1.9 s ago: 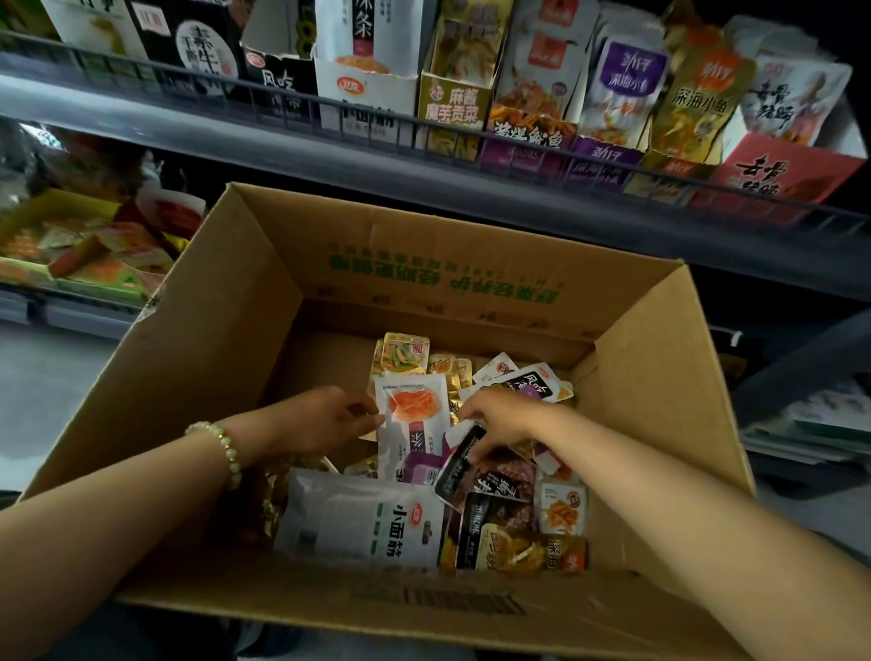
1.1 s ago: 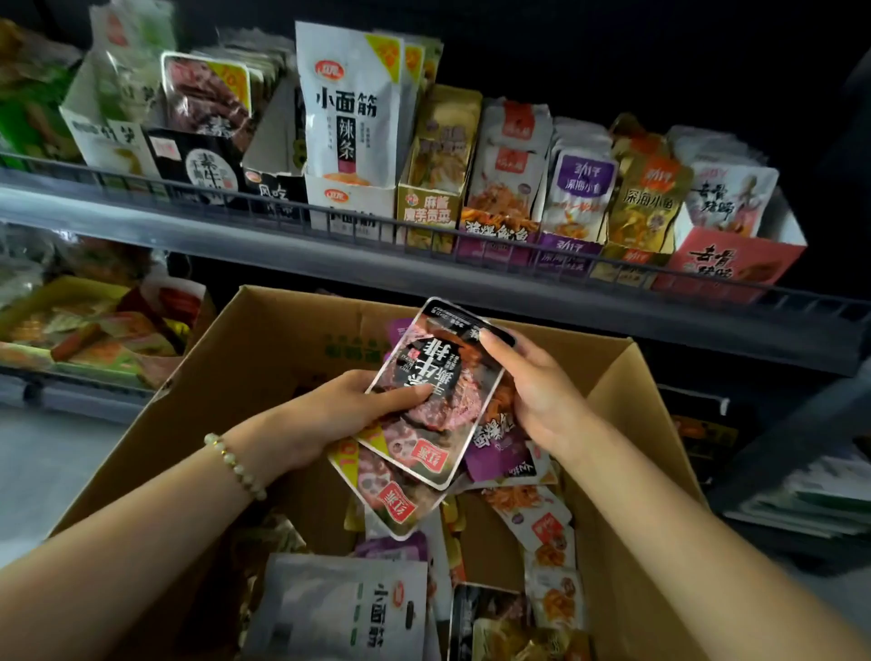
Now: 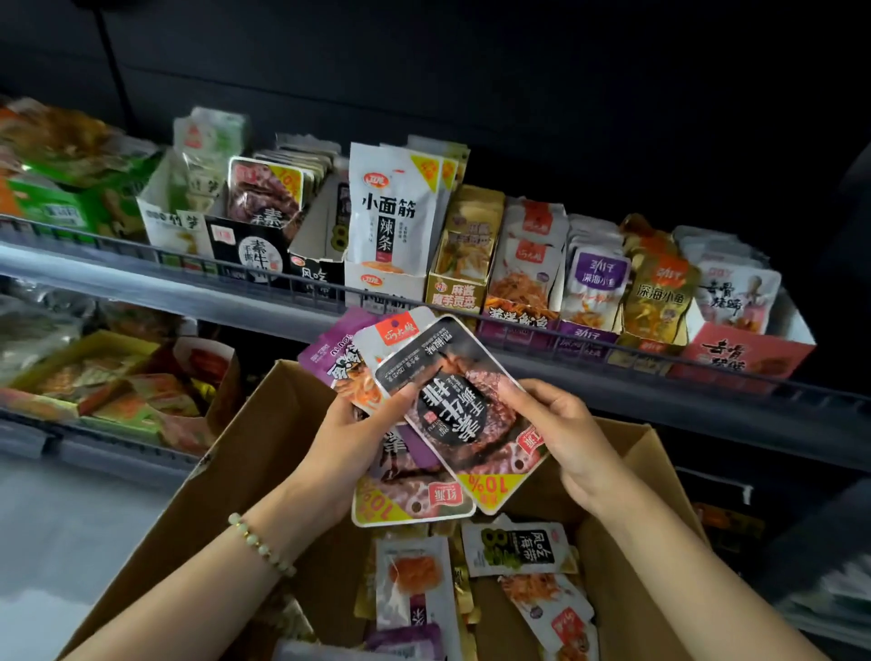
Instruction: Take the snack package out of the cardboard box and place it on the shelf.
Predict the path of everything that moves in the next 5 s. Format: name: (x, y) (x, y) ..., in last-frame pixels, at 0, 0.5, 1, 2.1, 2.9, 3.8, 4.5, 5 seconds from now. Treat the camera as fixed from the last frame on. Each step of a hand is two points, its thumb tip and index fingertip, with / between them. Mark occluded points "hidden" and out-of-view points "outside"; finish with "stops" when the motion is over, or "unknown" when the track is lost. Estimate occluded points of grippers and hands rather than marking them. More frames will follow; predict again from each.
black vegetarian steak packet: (463, 412) (336, 322) (279, 151) (256, 194) stops
black vegetarian steak packet: (406, 477) (299, 394) (195, 341) (249, 366) (475, 402) (502, 344) (499, 343) (495, 374)
purple and white squid packet: (395, 348) (238, 278) (170, 269) (275, 284) (551, 307) (523, 273) (563, 288) (550, 297)
purple and white squid packet: (340, 361) (186, 297) (69, 257) (180, 243) (463, 270) (433, 236) (476, 252) (483, 253)
left hand: (414, 388)/(418, 383) (280, 301)/(272, 295) (139, 257)/(164, 264) (244, 261)/(258, 265) (518, 333)/(503, 305) (468, 241)/(467, 244) (496, 267)/(482, 275) (499, 286)/(499, 281)
right hand: (499, 392)/(489, 395) (350, 348)/(357, 329) (312, 148)/(316, 142) (273, 278)/(270, 205) (571, 284)/(559, 266) (523, 280)/(524, 285) (567, 294)/(561, 291) (568, 294)/(568, 285)

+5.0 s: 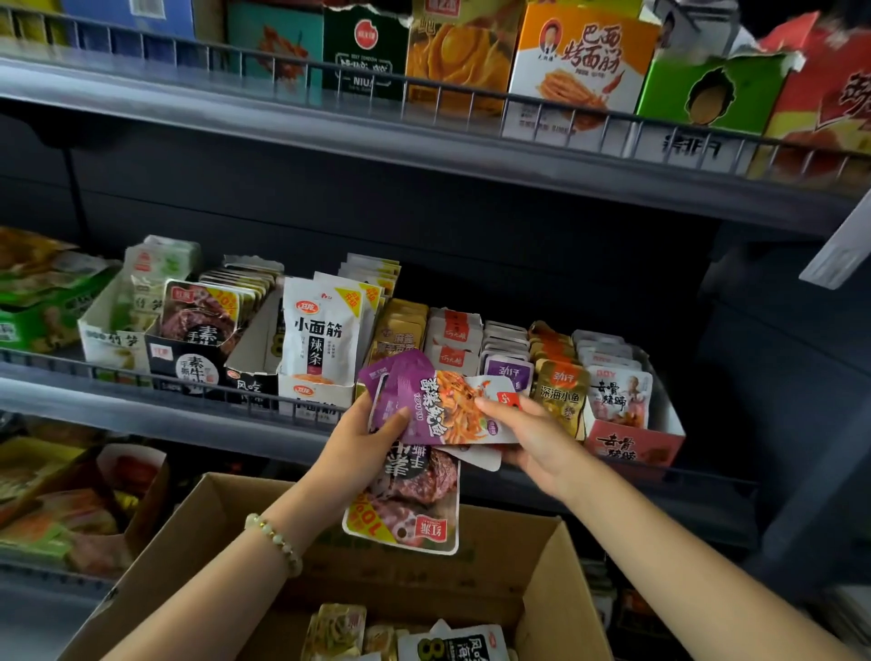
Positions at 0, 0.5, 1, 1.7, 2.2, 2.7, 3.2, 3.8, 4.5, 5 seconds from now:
black vegetarian steak packet: (408, 484) (408, 472) (402, 461) (353, 399) (359, 408) (364, 414) (369, 415) (288, 359) (211, 259) (196, 313)
purple and white squid packet: (456, 409) (441, 401) (433, 388) (460, 366) (446, 377) (447, 365) (448, 370) (439, 381) stops
purple and white squid packet: (395, 375) (382, 359) (376, 353) (350, 317) (356, 327) (360, 333) (364, 336) (231, 335) (51, 333) (79, 344)
left hand: (408, 404)/(410, 398) (385, 383)/(397, 380) (384, 375)/(395, 373) (358, 359)/(359, 339) (366, 368)/(369, 352) (367, 372)/(368, 355) (374, 373)/(376, 360) (263, 316)/(264, 319) (73, 336)/(45, 317) (71, 326)/(71, 326)
right hand: (470, 406)/(474, 395) (445, 406)/(450, 399) (433, 393)/(441, 385) (455, 365)/(461, 342) (441, 376)/(441, 321) (448, 362)/(443, 309) (440, 363)/(441, 315) (299, 377)/(316, 365) (227, 251)/(238, 257) (176, 314)/(189, 292)

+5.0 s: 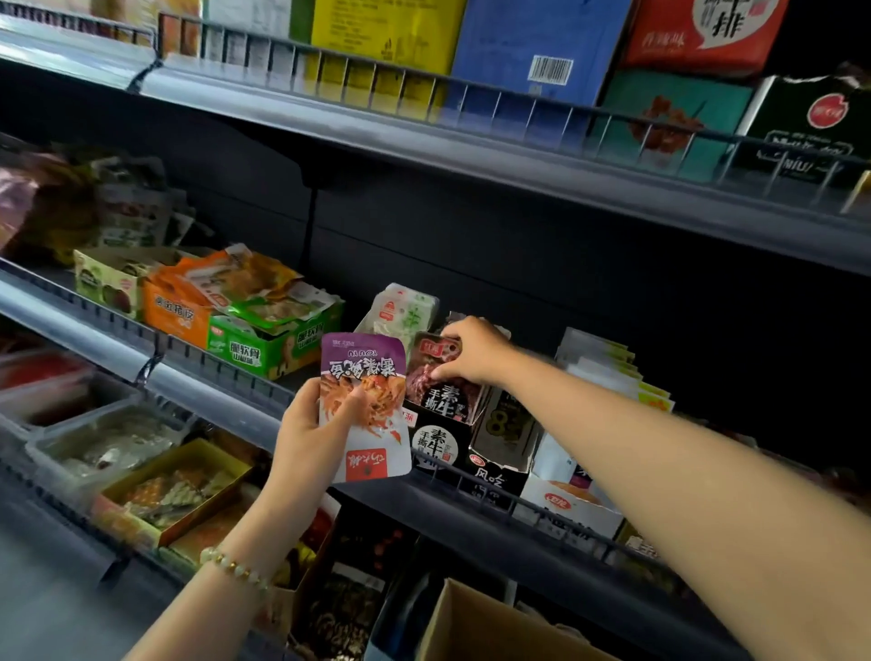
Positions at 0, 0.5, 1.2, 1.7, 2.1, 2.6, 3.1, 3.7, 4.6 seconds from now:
purple and white squid packet: (365, 406) (464, 393) (847, 517) (774, 490) (717, 516) (771, 544) stops
left hand: (360, 384)/(359, 383) (471, 363)/(469, 359) (824, 492)/(844, 519) (749, 568)/(730, 556) (734, 566)/(727, 556) outside/(738, 648) outside outside outside
right hand: (426, 377)/(435, 352) (497, 404)/(491, 404) outside (794, 488)/(811, 478) (734, 505)/(716, 456) outside/(792, 653) outside outside outside

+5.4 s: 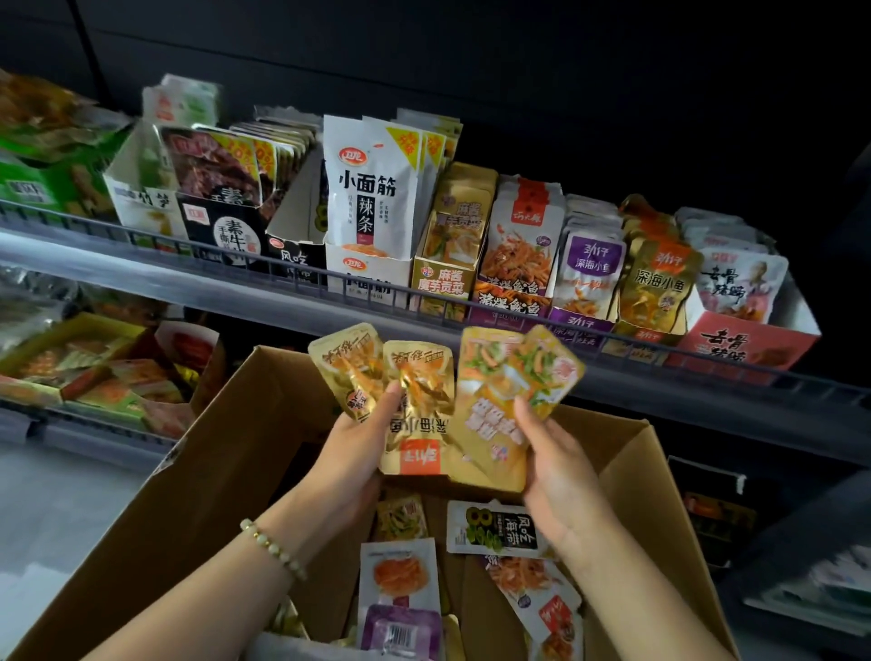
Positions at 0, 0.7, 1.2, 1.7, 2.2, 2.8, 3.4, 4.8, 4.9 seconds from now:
yellow konjac snack packets: (506, 402) (438, 414) (453, 411) (482, 370) (519, 168) (455, 228) stops
gold fish snack packets: (388, 395) (352, 375) (352, 369) (374, 342) (312, 184) (334, 199) (559, 251) (692, 270) (675, 274)
left hand: (405, 383)/(423, 396) (400, 371)/(395, 371) (402, 366)/(400, 364) (430, 362)/(418, 346) (368, 197)/(352, 189) (366, 207)/(367, 211) (594, 240)/(561, 224) (667, 365)/(653, 314) (655, 359)/(652, 313)
right hand: (510, 401)/(492, 395) (448, 443)/(465, 398) (480, 428)/(472, 399) (501, 373)/(498, 364) (515, 161)/(536, 139) (453, 221)/(456, 167) (588, 276)/(568, 268) (692, 271)/(701, 208) (673, 276)/(669, 213)

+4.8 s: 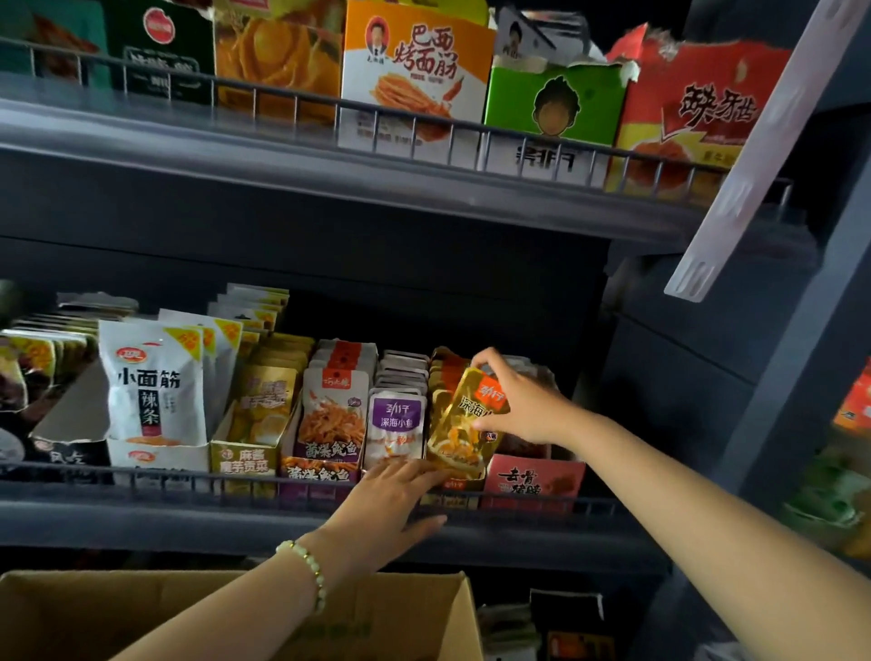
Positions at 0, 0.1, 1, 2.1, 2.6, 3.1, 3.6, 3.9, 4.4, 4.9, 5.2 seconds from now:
gold fish snack packets: (470, 423) (460, 425) (446, 447) stops
white and black kelp packet: outside outside outside outside outside outside outside (181, 649) (200, 511) (200, 477) (147, 454)
purple and white squid packet: outside outside outside outside outside (247, 647) (253, 633) (299, 588) (337, 393) (321, 414) (320, 426)
left hand: (454, 523)/(453, 463) (451, 514)/(453, 461) outside outside outside outside/(232, 659) outside/(232, 631) (211, 618)/(229, 607) (214, 495)/(219, 474) (209, 469)/(204, 458) (148, 451)/(148, 437)
right hand: (470, 423)/(467, 369) (459, 427)/(448, 372) outside outside outside (271, 628)/(275, 605) (293, 622)/(290, 592) (308, 577)/(324, 549) (334, 382)/(348, 357) (304, 368)/(313, 346) (144, 404)/(175, 370)

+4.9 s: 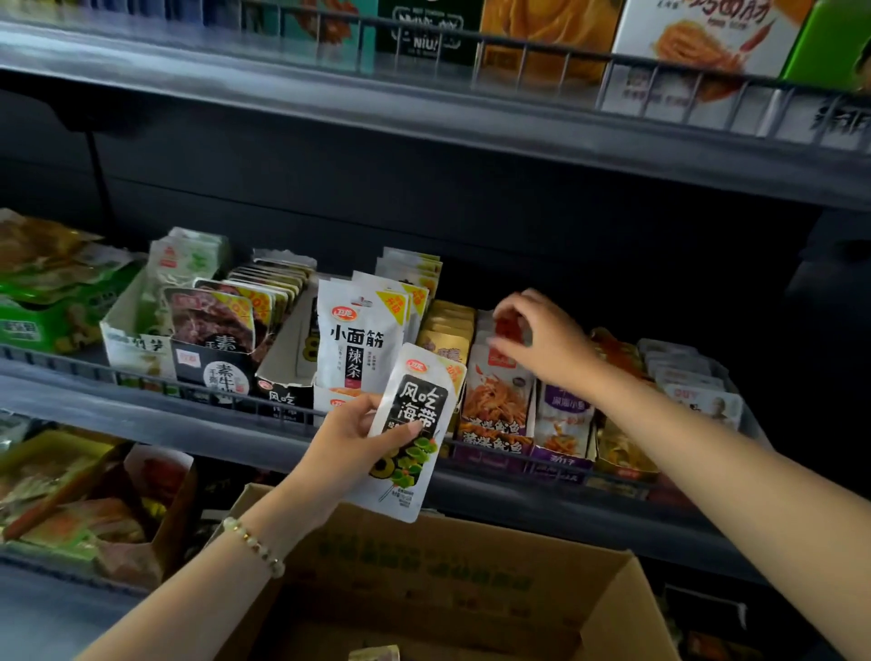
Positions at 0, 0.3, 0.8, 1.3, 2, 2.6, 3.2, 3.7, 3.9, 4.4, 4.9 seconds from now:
white and black kelp packet: (408, 432) (374, 407) (307, 234) (316, 315) (315, 337) stops
white gluten snack pouch with bunched packets: outside outside outside outside outside outside outside outside outside outside (442, 611)
left hand: (421, 427)/(409, 415) (384, 406)/(377, 392) (234, 355)/(256, 327) (244, 359)/(266, 338) (205, 502)/(235, 457) outside/(191, 593) outside/(194, 592) outside/(206, 592) outside/(207, 586) (190, 660)/(199, 580) outside/(445, 653)
right hand: (486, 338)/(493, 318) (381, 363)/(388, 331) (331, 210)/(328, 186) (327, 291)/(329, 276) (263, 334)/(258, 309) outside outside outside outside outside (461, 641)/(463, 571)

